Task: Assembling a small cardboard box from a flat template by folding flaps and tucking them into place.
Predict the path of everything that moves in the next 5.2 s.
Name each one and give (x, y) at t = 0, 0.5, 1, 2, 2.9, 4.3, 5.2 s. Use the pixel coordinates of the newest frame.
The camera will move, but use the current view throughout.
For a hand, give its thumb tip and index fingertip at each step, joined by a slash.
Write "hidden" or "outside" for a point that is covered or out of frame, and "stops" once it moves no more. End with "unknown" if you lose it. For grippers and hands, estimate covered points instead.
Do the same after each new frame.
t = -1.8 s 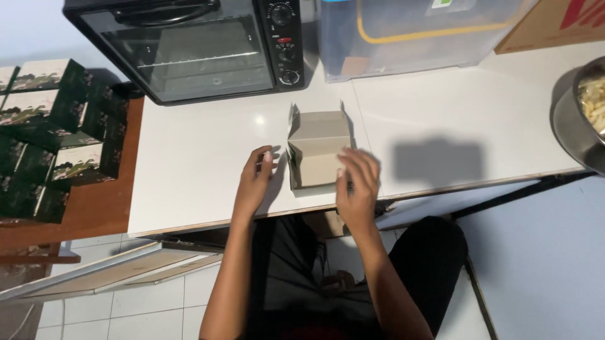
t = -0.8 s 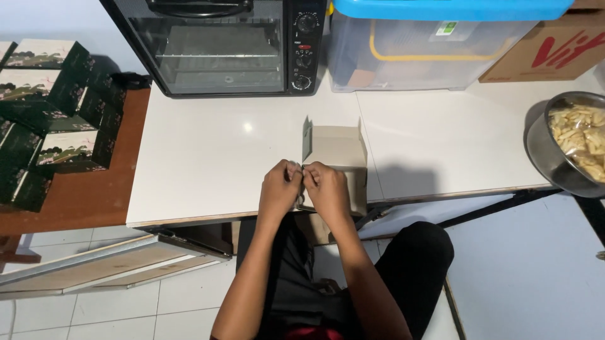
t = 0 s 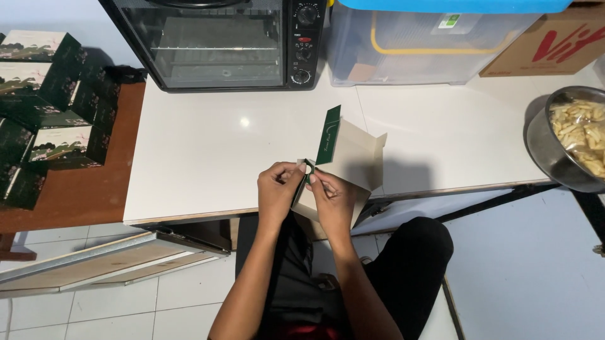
small green and white cardboard box: (340, 172) (339, 172) (342, 174) (326, 170) (365, 138) (366, 128) (374, 138)
left hand: (305, 167)/(305, 170) (305, 172)/(305, 175) (313, 177)/(308, 177) (298, 188)/(291, 151) (354, 112)/(344, 84) (332, 108)/(335, 112) (344, 119)/(340, 122)
right hand: (311, 176)/(310, 169) (308, 178)/(313, 171) (313, 178)/(313, 172) (349, 186)/(371, 170) (392, 152)/(396, 125) (344, 117)/(347, 108) (349, 125)/(352, 119)

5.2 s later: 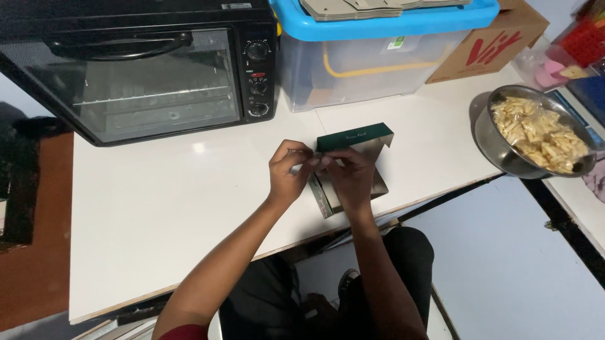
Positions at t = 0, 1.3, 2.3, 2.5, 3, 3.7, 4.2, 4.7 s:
small green and white cardboard box: (351, 170) (310, 174) (363, 172) (356, 166) (369, 148) (366, 149) (364, 151) (360, 152)
left hand: (318, 156)/(314, 159) (276, 128)/(281, 117) (400, 149)/(396, 153) (379, 139)/(383, 147) (385, 133)/(393, 124) (384, 149)/(386, 144) (386, 152)/(389, 144) (388, 149)/(393, 143)
right hand: (323, 160)/(325, 154) (334, 191)/(380, 149) (383, 169)/(411, 155) (380, 169)/(387, 160) (401, 145)/(396, 135) (401, 155)/(397, 147) (402, 155)/(392, 150) (400, 160)/(395, 157)

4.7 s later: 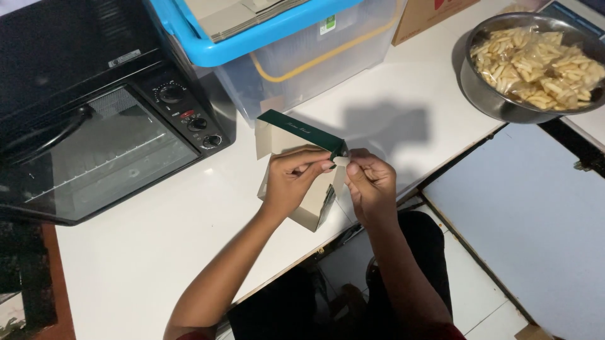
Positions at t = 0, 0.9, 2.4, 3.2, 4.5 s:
small green and white cardboard box: (302, 170) (303, 170) (303, 171) (311, 173) (292, 178)
left hand: (330, 160)/(333, 152) (330, 160)/(330, 149) (332, 164)/(335, 157) (339, 168)/(342, 168) (270, 184)/(257, 155)
right hand: (352, 164)/(347, 162) (351, 163)/(347, 164) (334, 171)/(341, 142) (352, 160)/(340, 136) (316, 188)/(326, 143)

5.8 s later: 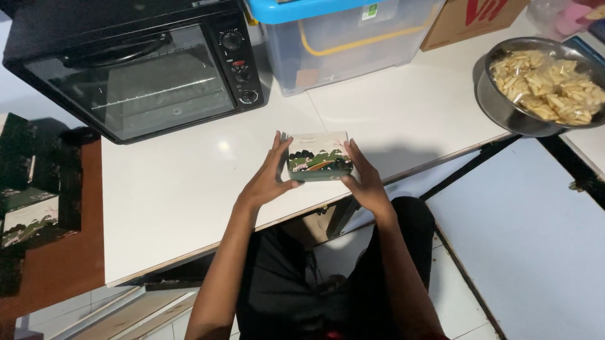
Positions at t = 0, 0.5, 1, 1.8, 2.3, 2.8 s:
small green and white cardboard box: (319, 157) (318, 155) (243, 190) (7, 241) outside outside
left hand: (306, 185)/(292, 138) (319, 178)/(320, 145) (219, 192)/(197, 172) (28, 223)/outside (10, 226)/outside (27, 203)/outside
right hand: (340, 174)/(345, 142) (327, 183)/(335, 149) (268, 236)/(277, 189) (362, 245)/(360, 226) (357, 253)/(355, 237) (361, 256)/(358, 240)

